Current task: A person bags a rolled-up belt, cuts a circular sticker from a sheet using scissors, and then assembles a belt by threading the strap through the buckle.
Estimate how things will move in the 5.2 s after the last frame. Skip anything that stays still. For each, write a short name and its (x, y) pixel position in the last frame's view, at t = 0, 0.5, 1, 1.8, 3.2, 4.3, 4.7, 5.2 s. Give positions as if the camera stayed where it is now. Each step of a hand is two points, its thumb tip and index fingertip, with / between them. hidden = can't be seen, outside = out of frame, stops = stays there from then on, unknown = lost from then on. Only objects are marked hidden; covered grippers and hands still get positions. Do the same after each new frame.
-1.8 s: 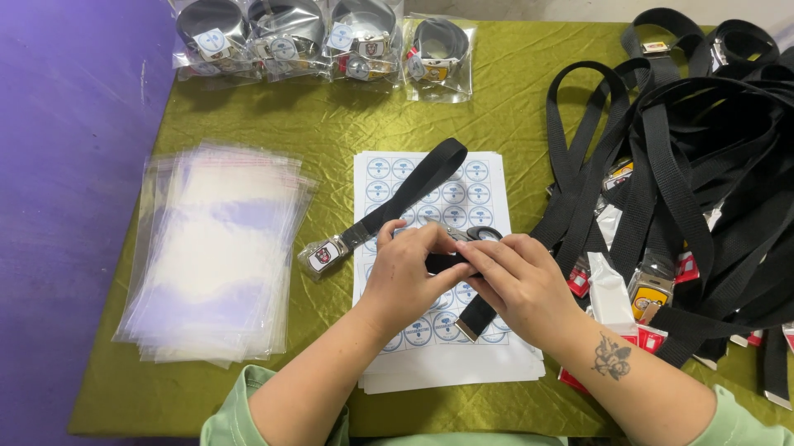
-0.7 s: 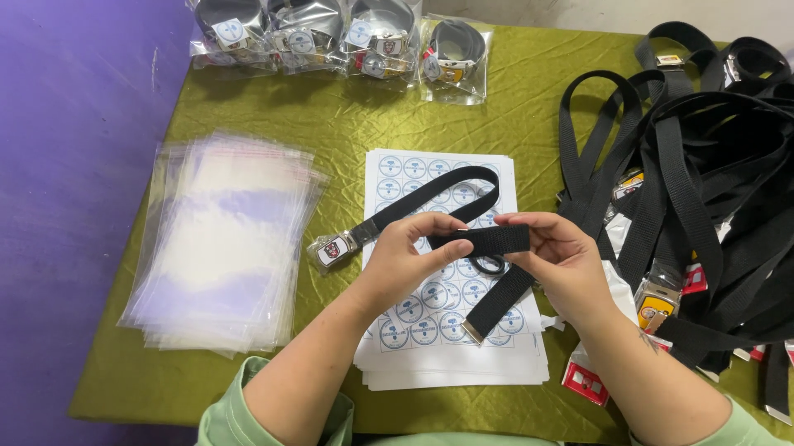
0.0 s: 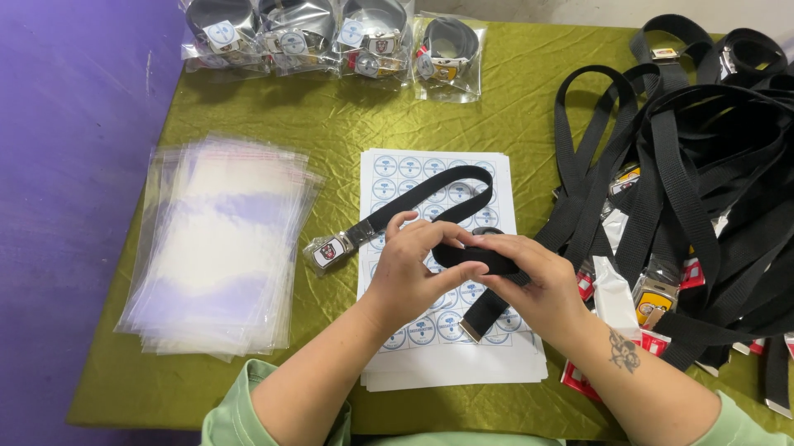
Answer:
black belt with white emblem buckle: (474, 256) (493, 244) (493, 243) (489, 246) (481, 238) (493, 247) (482, 242) (480, 242)
left hand: (484, 267)/(473, 243) (477, 251)/(478, 221) (486, 263)/(486, 221) (484, 264)/(488, 228) (476, 256)/(477, 216) (482, 264)/(486, 228) (461, 251)/(474, 226) (473, 260)/(475, 221)
right hand: (479, 273)/(479, 240) (500, 260)/(504, 226) (499, 252)/(497, 221) (501, 253)/(501, 213) (495, 257)/(495, 222) (479, 266)/(485, 229) (487, 261)/(493, 223) (506, 252)/(499, 224)

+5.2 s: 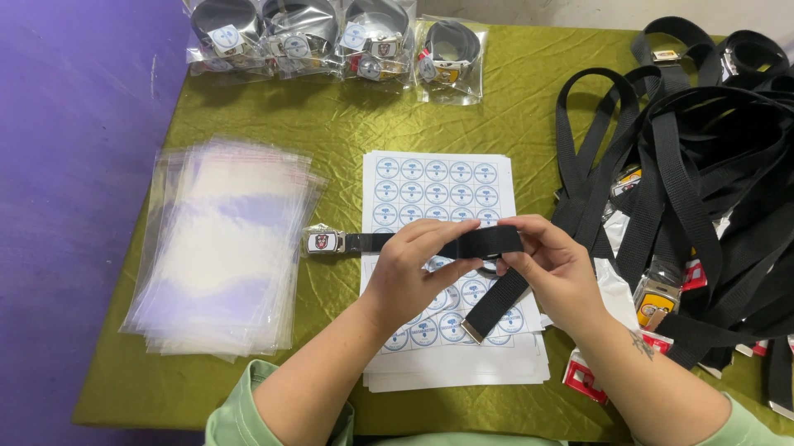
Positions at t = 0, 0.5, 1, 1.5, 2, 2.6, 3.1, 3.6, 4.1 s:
left hand: (474, 260)/(476, 222) (476, 259)/(474, 217) (485, 264)/(487, 225) (474, 264)/(483, 235) (460, 247)/(462, 214) (472, 258)/(478, 228) (467, 259)/(470, 225) (488, 288)/(480, 222) (474, 264)/(478, 226)
right hand: (507, 253)/(500, 225) (505, 251)/(493, 235) (499, 255)/(483, 233) (493, 260)/(491, 232) (503, 245)/(501, 221) (484, 258)/(483, 226) (492, 258)/(490, 228) (509, 252)/(503, 225) (506, 264)/(505, 232)

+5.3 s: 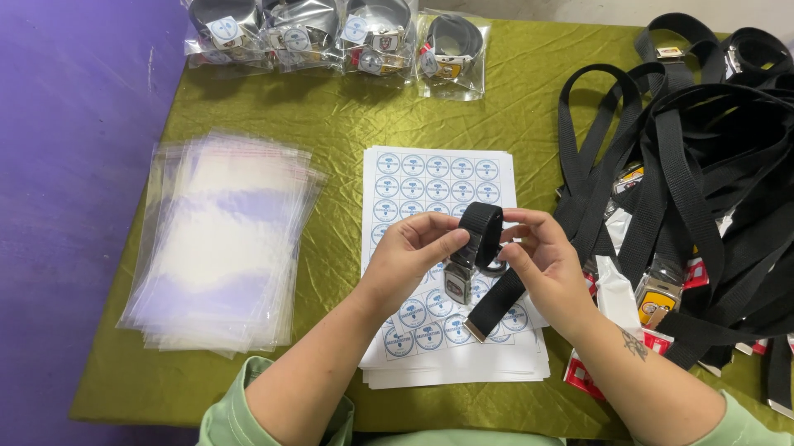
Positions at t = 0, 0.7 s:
right hand: (504, 245)/(502, 214) (492, 254)/(490, 256)

